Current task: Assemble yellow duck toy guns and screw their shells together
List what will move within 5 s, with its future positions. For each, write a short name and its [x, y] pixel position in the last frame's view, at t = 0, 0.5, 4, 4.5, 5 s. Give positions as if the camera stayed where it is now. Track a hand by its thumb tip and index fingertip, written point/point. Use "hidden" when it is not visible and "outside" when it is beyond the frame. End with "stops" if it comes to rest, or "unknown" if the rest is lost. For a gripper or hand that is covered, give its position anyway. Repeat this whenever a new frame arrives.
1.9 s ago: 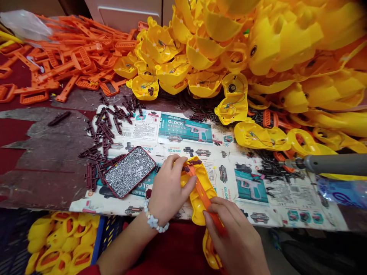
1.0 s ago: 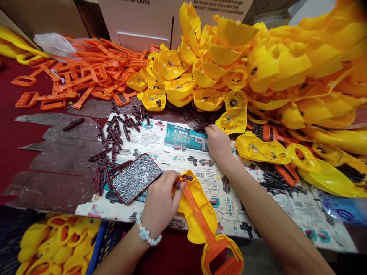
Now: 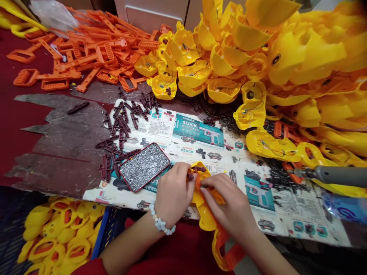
yellow duck shell half (trigger side): [206, 210] [206, 210] [91, 127] [117, 132] [169, 134]
orange trigger lever: [221, 233] [221, 241] [82, 144] [98, 154] [152, 160]
small dark spring: [204, 186] [198, 178] hidden hidden hidden
left hand: [192, 174]/[193, 172] [189, 182]/[193, 172] [55, 161]/[59, 150] [68, 172]/[73, 155] [134, 175]/[139, 159]
right hand: [206, 186]/[201, 187] [201, 180]/[198, 181] unknown

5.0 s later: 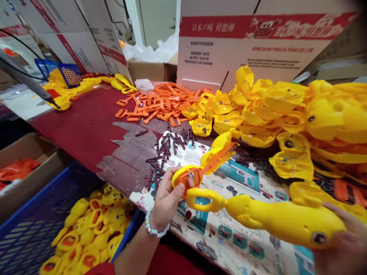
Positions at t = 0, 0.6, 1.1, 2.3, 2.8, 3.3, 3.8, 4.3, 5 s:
yellow duck shell half (trigger side): [211, 159] [231, 180] [222, 177] hidden [246, 149] [246, 217] [237, 213] [235, 215] [234, 215]
yellow duck shell half with wiring: [272, 218] [266, 218] [257, 217] hidden [231, 184] [239, 229] [235, 231] [235, 235] [236, 236]
orange trigger lever: [196, 174] [216, 196] [205, 199] hidden hidden outside [301, 264] [294, 248] [301, 255]
left hand: [185, 180]/[186, 171] [195, 197]/[208, 190] [194, 196]/[208, 191] [177, 177]/[180, 167] [218, 219]/[220, 201] [205, 227]/[201, 186] [218, 251]/[227, 201] [219, 231]/[222, 213] [213, 242]/[231, 211]
right hand: [315, 211]/[304, 198] [271, 209]/[305, 196] [258, 205]/[285, 195] unknown

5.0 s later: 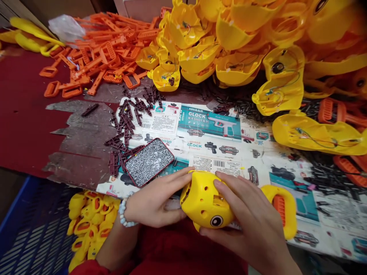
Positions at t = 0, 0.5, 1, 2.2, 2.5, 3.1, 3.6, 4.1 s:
yellow duck shell half (trigger side): [208, 182] [210, 186] [210, 186] [214, 188] [212, 187] [226, 165] [192, 171] hidden
yellow duck shell half with wiring: [210, 205] [212, 210] [209, 210] [213, 214] [212, 211] [224, 186] [170, 192] hidden
orange trigger lever: [279, 208] [283, 211] [279, 210] hidden hidden [331, 196] [144, 84] hidden
left hand: [189, 215]/[204, 179] [197, 219]/[197, 175] [199, 223]/[199, 173] [224, 257]/[205, 175] [223, 241]/[206, 172] [178, 167]/[188, 158] unknown
right hand: [206, 219]/[213, 184] [204, 223]/[212, 190] [204, 226]/[209, 189] [232, 201]/[224, 183] [232, 198]/[224, 182] [276, 240]/[264, 222] [220, 260]/[223, 254] unknown

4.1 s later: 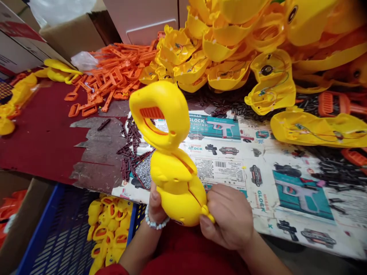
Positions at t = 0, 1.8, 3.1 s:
yellow duck shell half (trigger side): hidden [262, 188] [208, 165]
yellow duck shell half with wiring: hidden [257, 207] [206, 183]

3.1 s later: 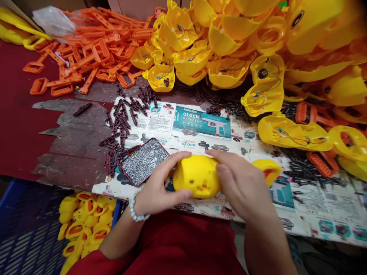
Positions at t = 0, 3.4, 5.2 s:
yellow duck shell half (trigger side): [206, 162] [146, 169] hidden
yellow duck shell half with wiring: [204, 181] [144, 195] hidden
left hand: [194, 192]/[193, 157] [116, 236]/[143, 155] unknown
right hand: [213, 163]/[205, 156] [194, 191]/[193, 193] unknown

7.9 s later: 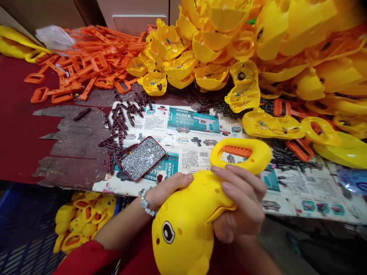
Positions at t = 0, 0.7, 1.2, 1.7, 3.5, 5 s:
yellow duck shell half (trigger side): [206, 225] [189, 187] [221, 204] [213, 196] [214, 152] [196, 165]
yellow duck shell half with wiring: [192, 206] [204, 204] [208, 192] [203, 194] [211, 194] [194, 185]
orange trigger lever: [236, 152] hidden hidden [204, 232] hidden hidden
right hand: [215, 218]/[224, 180] [224, 161]/[219, 163] [223, 165]/[215, 156] [216, 159]/[207, 151] [210, 200]/[221, 151] [203, 172]/[202, 160]

